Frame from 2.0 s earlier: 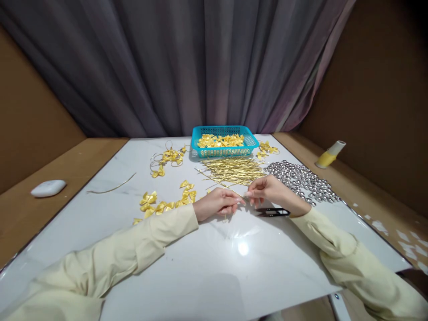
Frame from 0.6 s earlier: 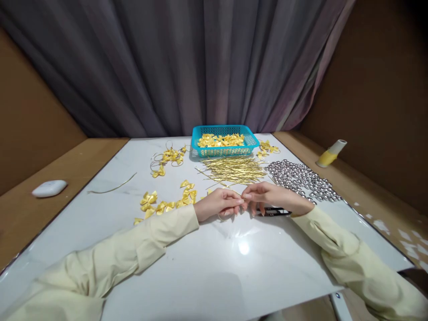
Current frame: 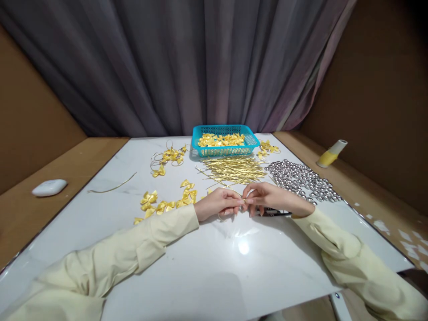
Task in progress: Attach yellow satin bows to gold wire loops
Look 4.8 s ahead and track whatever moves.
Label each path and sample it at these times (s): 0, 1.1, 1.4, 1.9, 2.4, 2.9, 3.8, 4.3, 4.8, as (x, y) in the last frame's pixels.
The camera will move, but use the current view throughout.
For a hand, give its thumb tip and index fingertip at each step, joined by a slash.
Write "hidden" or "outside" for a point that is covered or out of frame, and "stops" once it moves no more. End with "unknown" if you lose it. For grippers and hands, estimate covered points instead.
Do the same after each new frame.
black thread snips: (275, 212) (275, 212) (275, 212) (275, 212) (275, 212) hidden hidden (277, 209) (300, 202)
right hand: (244, 201)/(244, 200) (252, 204)/(252, 213) (250, 202)/(245, 208) (251, 202)/(249, 208) (253, 201)/(246, 202) (248, 204)/(252, 215) (254, 204)/(259, 213) (284, 212)/(275, 206) (299, 209)/(293, 214)

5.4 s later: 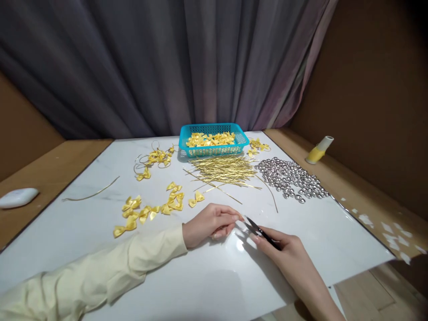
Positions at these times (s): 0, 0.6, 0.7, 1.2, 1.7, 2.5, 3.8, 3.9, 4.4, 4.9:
black thread snips: (263, 234) (258, 229) (257, 229) (266, 224) (265, 242) (255, 236) (252, 229) (252, 229) (252, 228) (257, 224)
right hand: (254, 237)/(249, 230) (250, 231)/(245, 225) (249, 231)/(244, 226) (257, 225)/(254, 229) (260, 247)/(261, 262) (251, 239)/(250, 253) (248, 231)/(251, 248) (249, 231)/(253, 251) (249, 230)/(253, 248) (256, 228)/(256, 245)

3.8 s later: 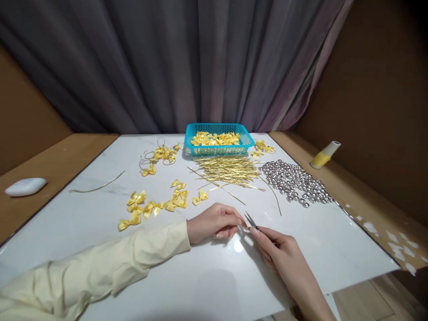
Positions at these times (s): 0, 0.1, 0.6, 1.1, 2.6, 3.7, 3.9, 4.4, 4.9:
black thread snips: (257, 229) (257, 228) (257, 228) (262, 224) (292, 231) stops
yellow satin bow: (199, 198) (199, 198) (199, 198) (199, 198) (199, 198) (202, 200) (204, 204) (207, 219) (214, 212)
thin gold wire loop: hidden hidden hidden hidden hidden (297, 242) (266, 241) hidden hidden
left hand: (244, 222)/(246, 229) (244, 222)/(246, 229) (244, 223)/(247, 229) (243, 223)/(247, 230) (260, 248)/(271, 254) (201, 208)/(206, 208) (200, 206)/(203, 211) (205, 211)/(209, 220) (206, 211)/(205, 222)
right hand: (253, 231)/(254, 248) (254, 231)/(257, 251) (254, 230)/(257, 248) (261, 228)/(260, 246) (257, 220)/(241, 228) (297, 229)/(290, 225) (255, 239)/(250, 242) (204, 215)/(206, 222) (215, 206)/(216, 215)

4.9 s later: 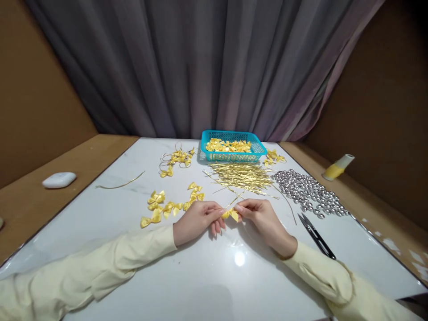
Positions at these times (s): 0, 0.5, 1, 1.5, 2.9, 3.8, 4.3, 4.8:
yellow satin bow: (230, 214) (230, 216) (233, 204) (229, 209) stops
thin gold wire loop: hidden hidden hidden hidden (240, 211) (238, 223) stops
left hand: (229, 210)/(226, 221) (230, 211)/(231, 219) (225, 201)/(225, 204) (228, 202)/(234, 211) (229, 211)/(233, 220) stops
right hand: (236, 206)/(237, 215) (237, 209)/(236, 216) (247, 210)/(237, 209) (236, 222)/(225, 218) (245, 206)/(242, 212) (248, 227)/(243, 235) stops

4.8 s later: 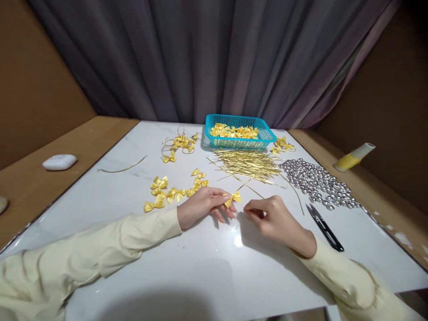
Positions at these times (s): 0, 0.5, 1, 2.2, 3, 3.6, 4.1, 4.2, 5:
thin gold wire loop: (243, 210) (243, 210) (241, 209) (242, 207) (240, 208) (238, 208) (236, 204) stops
right hand: (254, 215)/(250, 222) (254, 216)/(250, 223) (254, 214)/(248, 223) (253, 211)/(247, 217) (253, 213)/(246, 219) (249, 213)/(244, 221) (244, 208)/(237, 215) (244, 209)/(237, 214) (239, 205)/(236, 215)

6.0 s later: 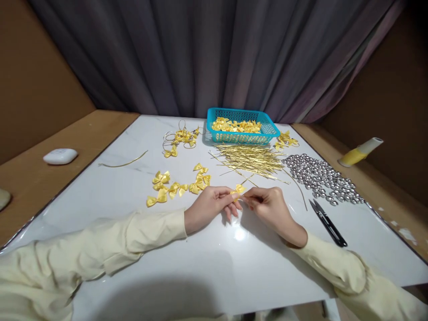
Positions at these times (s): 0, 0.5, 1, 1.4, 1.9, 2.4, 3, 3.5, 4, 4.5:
left hand: (241, 195)/(240, 209) (241, 193)/(240, 194) (240, 193)/(240, 192) (238, 193)/(239, 190) (237, 191)/(237, 189) (236, 191)/(236, 196) (237, 193)/(235, 200) (237, 191)/(232, 199) stops
right hand: (247, 198)/(245, 208) (251, 199)/(242, 203) (250, 200)/(241, 203) (252, 200)/(243, 204) (255, 201)/(244, 206) (259, 204)/(249, 208) (257, 205)/(250, 210) stops

